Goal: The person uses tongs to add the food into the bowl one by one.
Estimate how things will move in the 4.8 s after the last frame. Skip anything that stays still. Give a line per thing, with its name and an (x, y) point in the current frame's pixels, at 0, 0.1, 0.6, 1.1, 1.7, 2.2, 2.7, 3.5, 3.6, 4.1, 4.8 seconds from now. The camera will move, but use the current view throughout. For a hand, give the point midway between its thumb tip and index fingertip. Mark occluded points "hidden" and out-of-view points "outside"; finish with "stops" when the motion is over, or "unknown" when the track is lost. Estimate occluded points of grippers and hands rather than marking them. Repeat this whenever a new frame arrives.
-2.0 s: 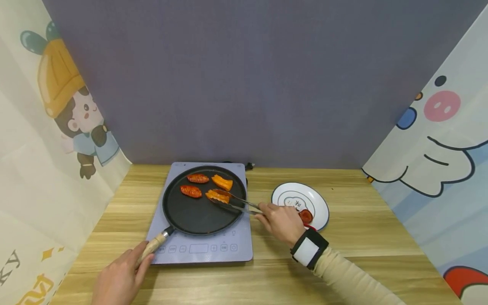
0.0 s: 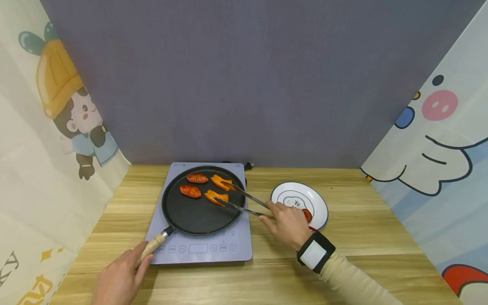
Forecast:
metal tongs with red handle: (256, 207) (258, 207) (265, 209) (276, 205) (294, 206) (303, 211) (310, 215) (321, 224) (321, 225) (322, 225) (315, 221)
right hand: (265, 213) (267, 213) (275, 216) (285, 214) (302, 214) (310, 220) (317, 224) (326, 230) (327, 230) (326, 232) (321, 228)

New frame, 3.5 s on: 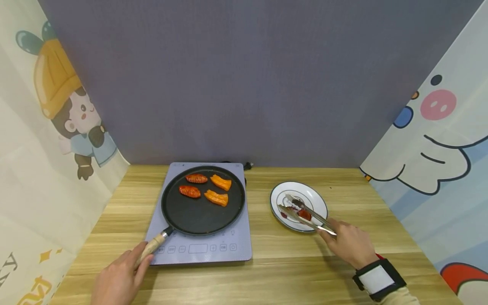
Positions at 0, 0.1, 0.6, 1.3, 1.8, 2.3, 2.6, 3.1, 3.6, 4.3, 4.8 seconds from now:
metal tongs with red handle: (320, 224) (321, 224) (322, 224) (315, 220) (319, 222) (320, 223) (320, 221) (318, 218) (317, 219) (317, 218) (315, 214)
purple octopus tentacle: (288, 211) (288, 211) (288, 211) (284, 203) (286, 201) (286, 201) (285, 200) (284, 199) (283, 199) (283, 198) (279, 190)

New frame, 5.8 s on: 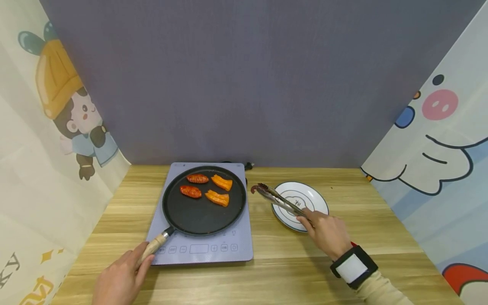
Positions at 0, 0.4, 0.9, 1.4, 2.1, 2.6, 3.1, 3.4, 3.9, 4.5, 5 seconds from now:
metal tongs with red handle: (296, 211) (287, 212) (273, 214) (257, 218) (238, 217) (231, 217) (226, 216) stops
purple octopus tentacle: (258, 188) (248, 190) (233, 194) (216, 202) (197, 204) (189, 204) (187, 204) (185, 206) stops
right hand: (304, 219) (294, 219) (281, 221) (265, 226) (246, 225) (237, 224) stops

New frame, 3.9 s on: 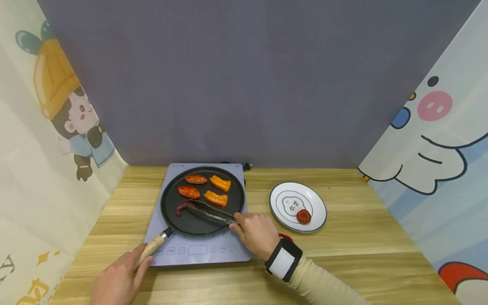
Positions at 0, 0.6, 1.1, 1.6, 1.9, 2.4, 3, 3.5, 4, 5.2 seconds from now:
metal tongs with red handle: (226, 219) (224, 217) (225, 218) (225, 218) (226, 217) (232, 217) (243, 219) (258, 218) (270, 216) (290, 221)
right hand: (235, 227) (233, 226) (235, 226) (234, 226) (235, 226) (239, 224) (249, 226) (264, 224) (278, 224) (297, 227)

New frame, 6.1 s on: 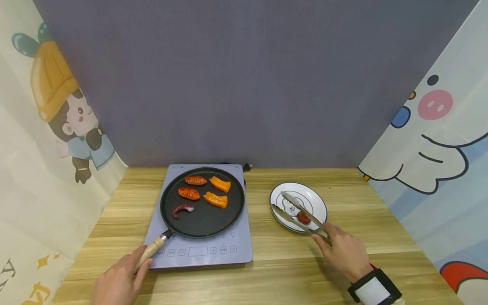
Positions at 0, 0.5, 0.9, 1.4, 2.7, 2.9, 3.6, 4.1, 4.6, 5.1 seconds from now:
metal tongs with red handle: (315, 227) (328, 231) (332, 233) (331, 232) (323, 227) (323, 227) (323, 225) (319, 221) (308, 218) (293, 217)
round red shrimp: (303, 217) (303, 217) (303, 217) (305, 213) (297, 206) (297, 205) (295, 203) (290, 197) (275, 195) (258, 195)
right hand: (321, 233) (338, 240) (344, 244) (340, 244) (333, 237) (333, 238) (332, 236) (327, 228) (316, 226) (300, 222)

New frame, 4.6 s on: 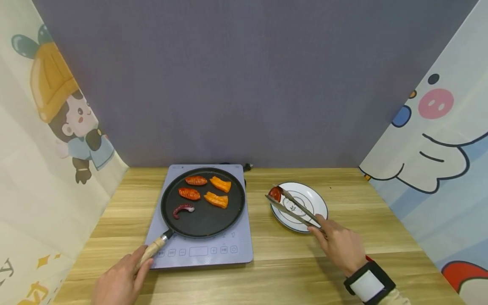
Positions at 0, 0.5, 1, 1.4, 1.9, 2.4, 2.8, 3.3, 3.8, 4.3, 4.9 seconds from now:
metal tongs with red handle: (308, 218) (293, 217) (276, 219) (265, 224) (255, 229) (250, 226) (250, 227) (252, 226) (249, 226) (251, 226) (257, 224)
round red shrimp: (275, 195) (258, 195) (240, 200) (228, 207) (216, 214) (212, 214) (212, 214) (211, 214) stops
right hand: (316, 225) (300, 222) (283, 225) (271, 229) (260, 233) (254, 230) (254, 230) (257, 230) (255, 231) (256, 230) (264, 230)

